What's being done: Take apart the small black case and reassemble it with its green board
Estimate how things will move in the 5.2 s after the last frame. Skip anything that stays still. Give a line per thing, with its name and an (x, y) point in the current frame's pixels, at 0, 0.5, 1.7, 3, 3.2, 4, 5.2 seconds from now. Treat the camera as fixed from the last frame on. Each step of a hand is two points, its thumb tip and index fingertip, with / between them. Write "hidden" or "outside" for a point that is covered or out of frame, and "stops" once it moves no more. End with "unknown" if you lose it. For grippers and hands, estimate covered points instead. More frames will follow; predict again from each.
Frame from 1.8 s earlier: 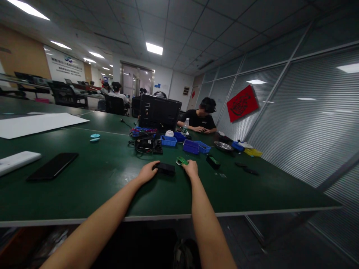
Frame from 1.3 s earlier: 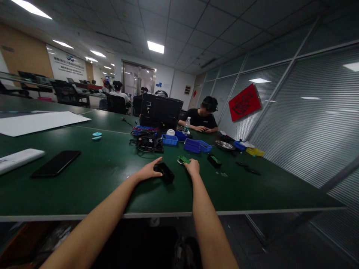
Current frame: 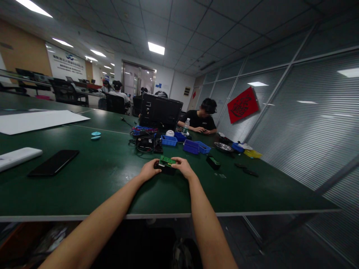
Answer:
small black case: (165, 168) (165, 168) (176, 161) (156, 160) (150, 160) (85, 150) (160, 159)
left hand: (160, 171)/(161, 161) (159, 170)/(159, 160) (159, 169)/(159, 162) (157, 165)/(153, 155) (152, 164)/(148, 155) (93, 151)/(76, 150) (151, 162)/(151, 156)
right hand: (172, 166)/(171, 158) (172, 163)/(172, 159) (176, 165)/(180, 160) (169, 162)/(168, 164) (170, 163)/(169, 163) (170, 163)/(169, 164) (158, 165)/(164, 155)

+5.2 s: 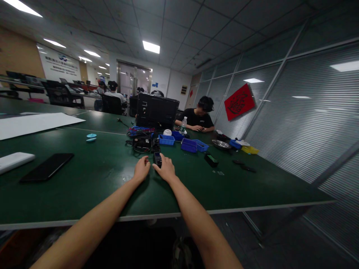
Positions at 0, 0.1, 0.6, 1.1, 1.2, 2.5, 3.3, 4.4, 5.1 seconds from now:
small black case: (158, 159) (157, 160) (180, 157) (192, 156) (193, 157) (177, 155) (164, 165) (161, 170) (161, 170)
green circuit board: hidden hidden hidden hidden hidden (174, 161) (175, 158) (176, 158) (181, 159)
left hand: (148, 162)/(148, 157) (148, 163)/(147, 156) (149, 165)/(146, 156) (149, 165)/(146, 155) (149, 165)/(146, 155) (149, 165)/(147, 155) (150, 166)/(150, 159) (158, 170)/(158, 167) (158, 170)/(157, 169)
right hand: (156, 165)/(162, 154) (154, 167)/(159, 156) (181, 163)/(186, 158) (191, 160)/(200, 160) (190, 158)/(199, 159) (176, 158)/(182, 157) (170, 164)/(168, 167) (176, 163)/(179, 157) (181, 161)/(185, 158)

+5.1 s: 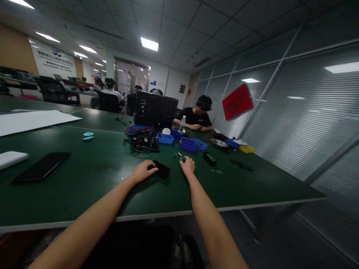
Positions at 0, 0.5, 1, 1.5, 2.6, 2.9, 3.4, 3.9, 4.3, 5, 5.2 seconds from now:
small black case: (160, 170) (161, 170) (157, 166) (160, 167) (159, 167) (163, 165) (181, 161) (176, 159) (175, 159) (169, 162) (164, 164)
green circuit board: (180, 158) (177, 159) (177, 159) (162, 157) (159, 164) (163, 162) (182, 157) (172, 160) (173, 162) hidden hidden
left hand: (157, 169)/(156, 168) (157, 169)/(156, 168) (152, 168)/(151, 157) (155, 170)/(151, 153) (154, 170)/(151, 154) stops
right hand: (180, 160)/(185, 157) (181, 157)/(186, 157) (177, 161)/(180, 159) (168, 162)/(168, 155) (166, 164)/(165, 160) (167, 167)/(169, 162) (185, 158)/(187, 159) (176, 164)/(180, 156) (176, 164)/(179, 158) (176, 158)/(174, 158) (168, 162)/(165, 160)

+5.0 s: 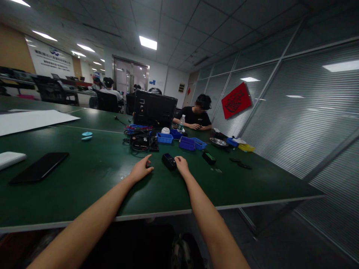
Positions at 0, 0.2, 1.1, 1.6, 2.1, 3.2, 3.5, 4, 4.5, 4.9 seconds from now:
small black case: (169, 161) (163, 163) (140, 156) (84, 151) (82, 151) (158, 160) (160, 158) (181, 155) (164, 160) (164, 167)
left hand: (152, 168)/(151, 155) (154, 166)/(151, 156) (139, 163)/(140, 154) (90, 156)/(78, 151) (89, 154)/(75, 153) (149, 157)/(147, 167) (150, 158)/(147, 167) (151, 159)/(146, 168) (157, 167)/(156, 153) (157, 170)/(157, 154)
right hand: (176, 158)/(174, 158) (168, 161)/(165, 159) (168, 165)/(166, 163) (168, 165)/(166, 163) (167, 165)/(166, 163) (160, 160)/(167, 155) (160, 163)/(166, 158) (182, 155)/(187, 155) (171, 155)/(169, 162) (180, 154)/(180, 158)

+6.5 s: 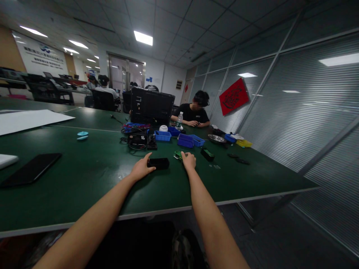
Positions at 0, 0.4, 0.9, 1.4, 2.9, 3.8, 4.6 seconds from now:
small black case: (159, 164) (158, 162) (158, 163) (159, 163) (184, 155) (174, 156) (167, 157)
green circuit board: (179, 155) (180, 155) (162, 152) (159, 158) (183, 152) hidden hidden
right hand: (182, 153)/(185, 155) (181, 158)/(186, 155) (167, 157)/(166, 150) (164, 160)/(164, 155) (184, 155)/(187, 155) (172, 160)/(177, 153) (168, 155)/(171, 154)

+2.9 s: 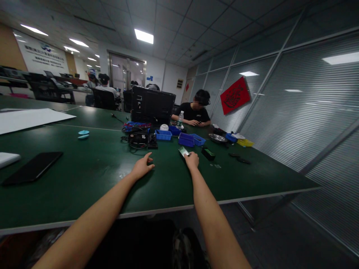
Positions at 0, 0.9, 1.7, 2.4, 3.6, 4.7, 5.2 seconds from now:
small black case: (185, 155) (175, 155) (168, 156) (159, 159) (123, 151) (111, 152) (150, 156)
left hand: (153, 166)/(152, 153) (153, 166)/(153, 155) (155, 164)/(153, 155) (158, 165)/(153, 151) (124, 157)/(117, 147) (118, 159)/(107, 155) (159, 169)/(158, 157)
right hand: (185, 155)/(188, 154) (173, 159)/(178, 152) (169, 154)/(172, 153) (168, 153)/(168, 149) (171, 156)/(171, 156) stops

